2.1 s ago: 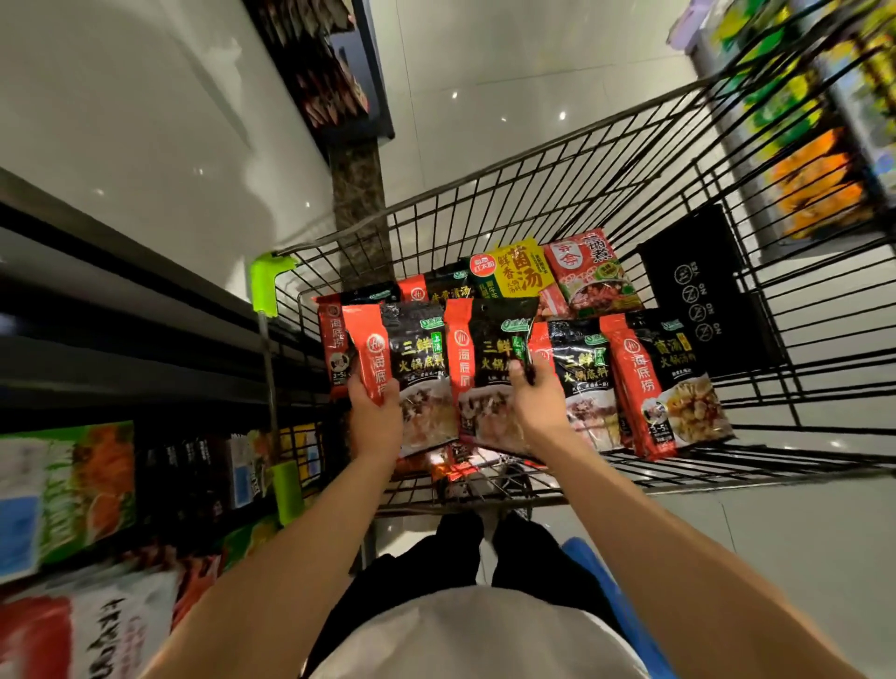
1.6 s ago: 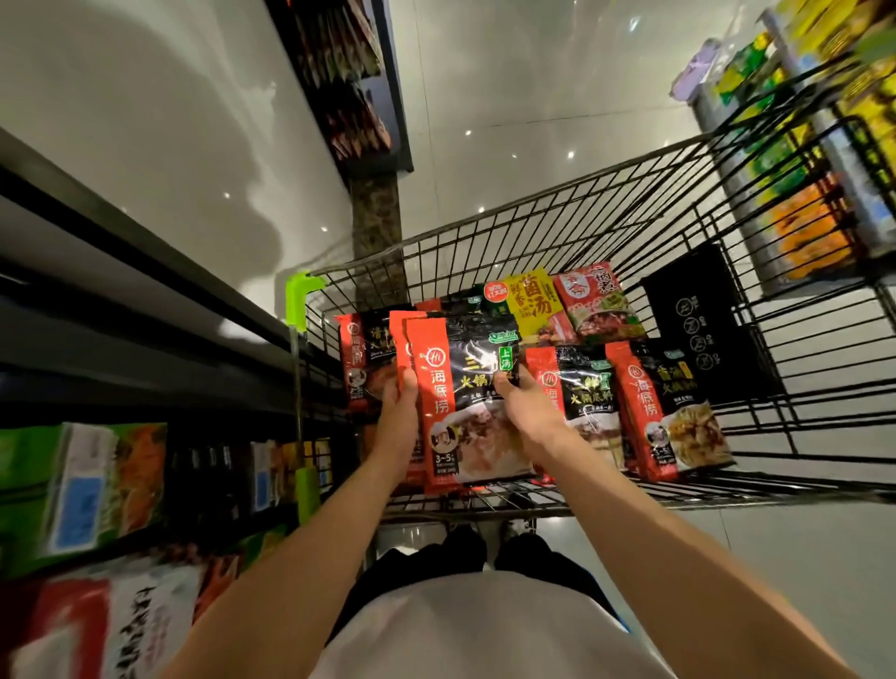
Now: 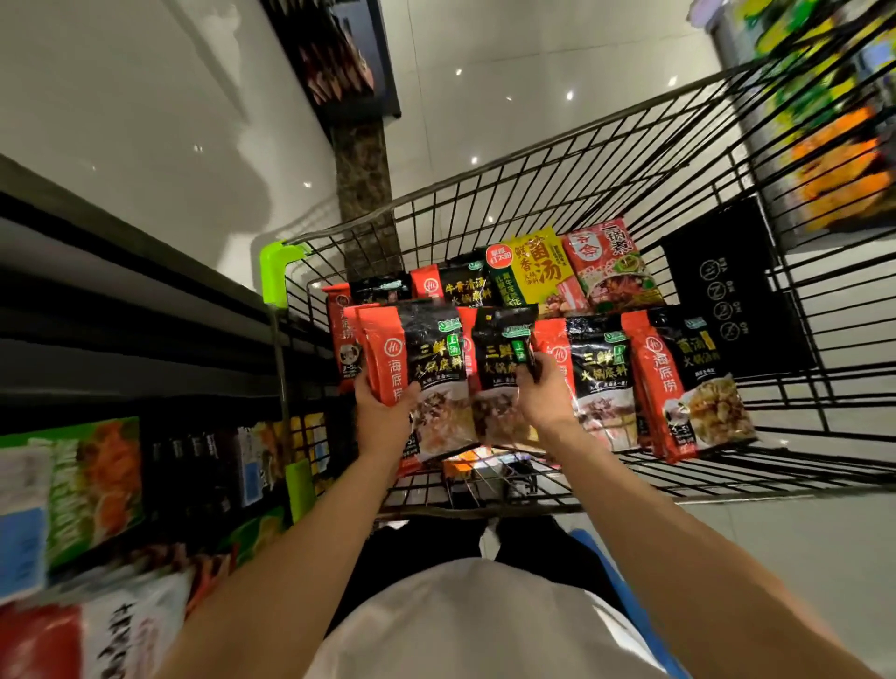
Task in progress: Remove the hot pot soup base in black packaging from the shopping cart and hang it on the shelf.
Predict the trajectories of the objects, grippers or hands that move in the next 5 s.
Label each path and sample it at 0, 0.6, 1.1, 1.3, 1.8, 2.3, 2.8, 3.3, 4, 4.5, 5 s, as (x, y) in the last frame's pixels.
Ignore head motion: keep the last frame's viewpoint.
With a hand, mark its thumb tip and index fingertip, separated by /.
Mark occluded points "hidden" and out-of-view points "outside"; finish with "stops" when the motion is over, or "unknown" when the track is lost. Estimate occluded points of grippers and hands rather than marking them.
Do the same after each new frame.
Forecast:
black and red soup base packet: (358, 350) (370, 361) (207, 625) outside outside outside outside hidden hidden hidden hidden
black and red soup base packet: (501, 375) (475, 392) (383, 630) outside outside outside outside outside hidden hidden hidden
left hand: (419, 388)/(376, 370) (408, 368)/(384, 365) (229, 666)/(264, 583) outside outside outside outside outside unknown
right hand: (520, 368)/(526, 359) (472, 377)/(492, 344) (364, 563)/(380, 478) outside/(323, 631) outside outside outside outside unknown

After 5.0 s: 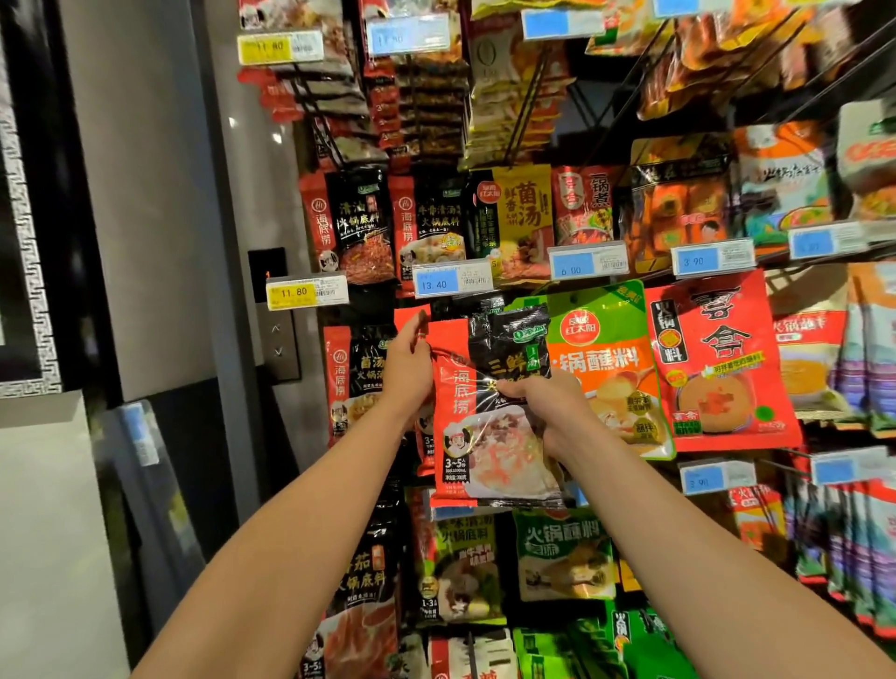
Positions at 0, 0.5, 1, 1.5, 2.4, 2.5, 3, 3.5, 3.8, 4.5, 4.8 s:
black and red soup base packet: (493, 406) (477, 399) (481, 413) (486, 403) (477, 393) (476, 389) (465, 390) (462, 396) (459, 388) stops
left hand: (417, 339)/(418, 312) (412, 343)/(432, 337) (403, 340)/(395, 324) (407, 326)/(417, 296) (404, 334)/(411, 310) (404, 335)/(410, 312) (408, 341)/(412, 321) (416, 327)/(429, 346) (410, 320)/(420, 335) stops
right hand: (492, 385)/(510, 377) (487, 386)/(491, 371) (483, 396)/(493, 374) (495, 384)/(502, 362) (484, 366)/(494, 354) (479, 358)/(490, 349) (472, 359)/(481, 358) (471, 360)/(469, 361) (496, 352)/(500, 341) (497, 339)/(507, 327) (492, 343)/(486, 344)

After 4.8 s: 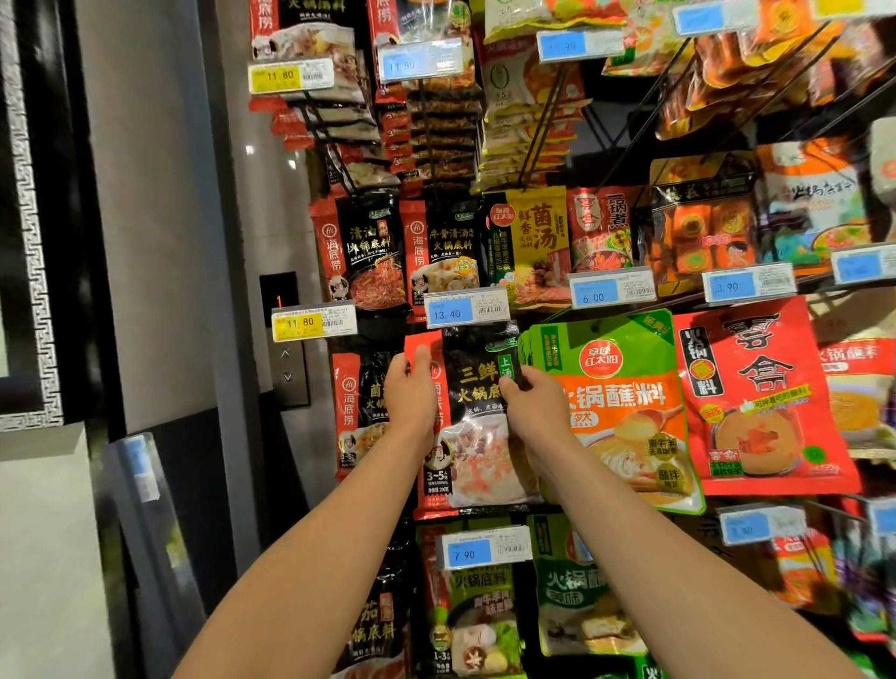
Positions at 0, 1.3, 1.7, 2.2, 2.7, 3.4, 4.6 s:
black and red soup base packet: (473, 420) (461, 404) (465, 402) (455, 381) hidden hidden hidden
left hand: (421, 343)/(432, 363) (443, 420)/(430, 405) (451, 426)/(437, 409) (438, 455)/(447, 452) outside unknown
right hand: (509, 376)/(503, 376) (482, 423)/(501, 394) (493, 425)/(513, 399) (489, 438)/(497, 424) outside unknown

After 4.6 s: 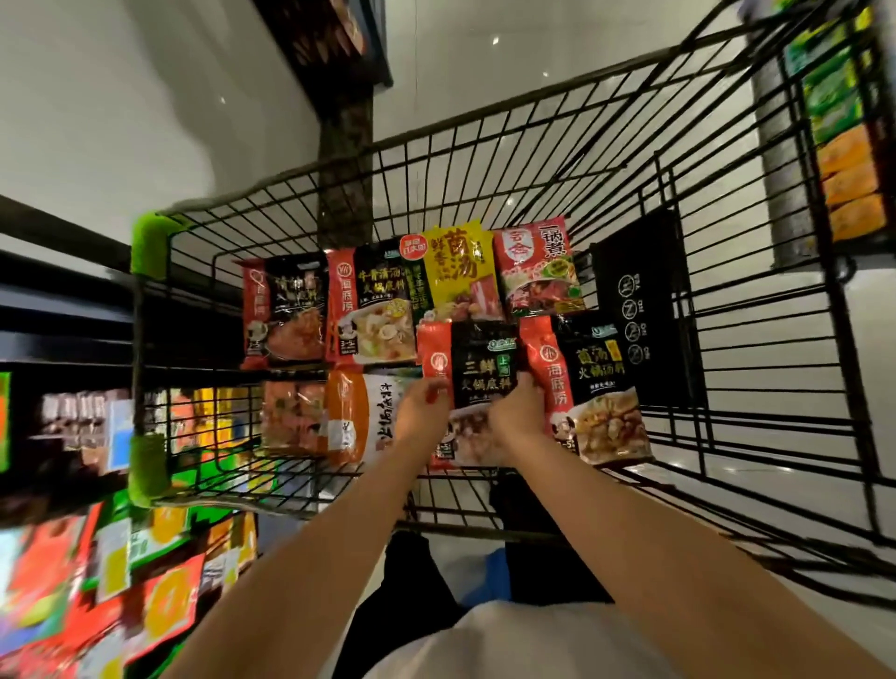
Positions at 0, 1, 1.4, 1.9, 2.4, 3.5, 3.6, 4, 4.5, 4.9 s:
black and red soup base packet: (472, 389) (426, 373) (421, 376) (370, 375) (338, 361) hidden hidden hidden hidden (203, 350)
black and red soup base packet: hidden (494, 376) (488, 380) (477, 365) (418, 380) (414, 365) (418, 365) (418, 368) (380, 371) (281, 369)
black and red soup base packet: hidden hidden hidden hidden hidden (488, 365) (489, 366) (489, 368) (449, 380) (355, 349)
left hand: (442, 391)/(449, 380) (416, 366)/(396, 364) (411, 372)/(389, 364) (355, 373)/(335, 370) (351, 358)/(343, 345) (407, 366)/(375, 349) (408, 367)/(377, 346) (412, 373)/(382, 352) (369, 373)/(333, 361) (274, 374)/(233, 349)
right hand: (502, 398)/(514, 376) (473, 382)/(515, 368) (484, 390)/(495, 381) (510, 345)/(525, 337) (436, 366)/(438, 365) (475, 373)/(477, 368) (479, 372)/(500, 363) (469, 376)/(498, 373) (442, 368)/(456, 369) (384, 300)/(404, 290)

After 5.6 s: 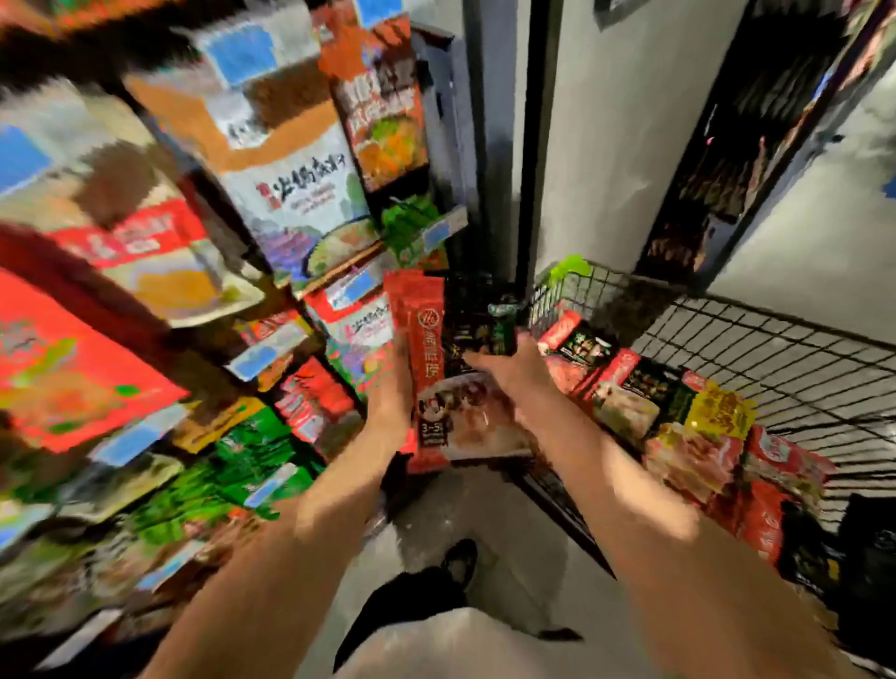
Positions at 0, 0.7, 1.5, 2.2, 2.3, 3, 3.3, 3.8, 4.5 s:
black and red soup base packet: (405, 389) (44, 520) outside outside outside outside outside outside outside
black and red soup base packet: (465, 371) (211, 535) outside outside outside outside outside outside outside
left hand: (402, 341)/(415, 352) (82, 543)/(85, 516) outside outside outside outside outside outside outside
right hand: (452, 355)/(485, 334) (191, 514)/(203, 476) outside outside outside outside outside outside outside

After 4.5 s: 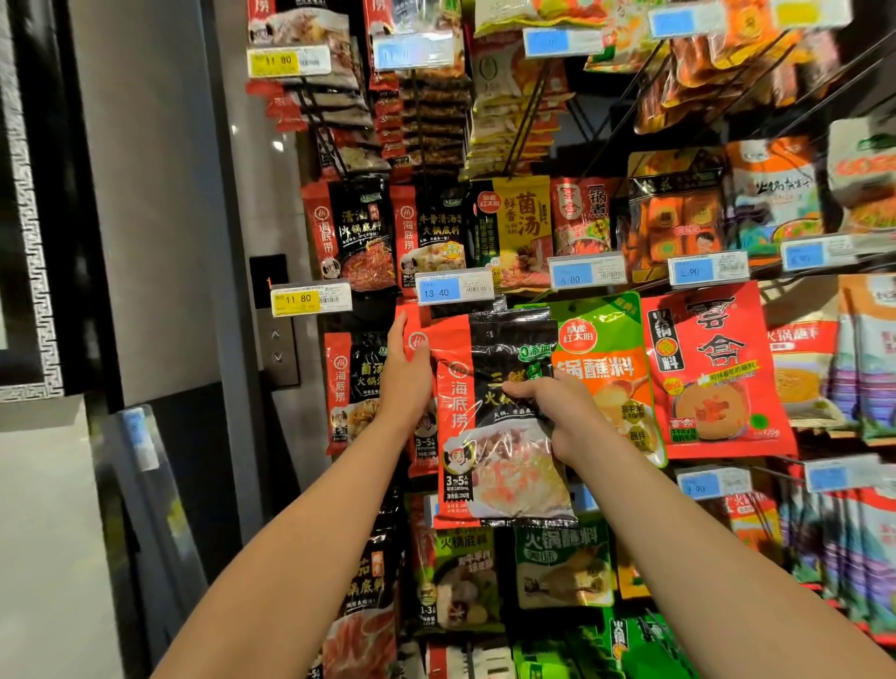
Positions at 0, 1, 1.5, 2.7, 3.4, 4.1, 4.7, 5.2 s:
black and red soup base packet: (497, 417) (478, 428) (479, 435) (481, 419) (460, 414) (457, 394) stops
left hand: (420, 338)/(403, 309) (414, 340)/(436, 351) (410, 335)/(426, 351) (408, 323)/(419, 341) (420, 336)/(432, 359) (412, 314)/(421, 344) (430, 354)/(428, 356) (434, 391)/(418, 379)
right hand: (504, 388)/(540, 368) (482, 398)/(510, 386) (482, 397)/(505, 379) (486, 368)/(505, 366) (485, 357)/(506, 353) (499, 326)/(500, 334) (487, 370)/(490, 363) (491, 403)/(502, 380)

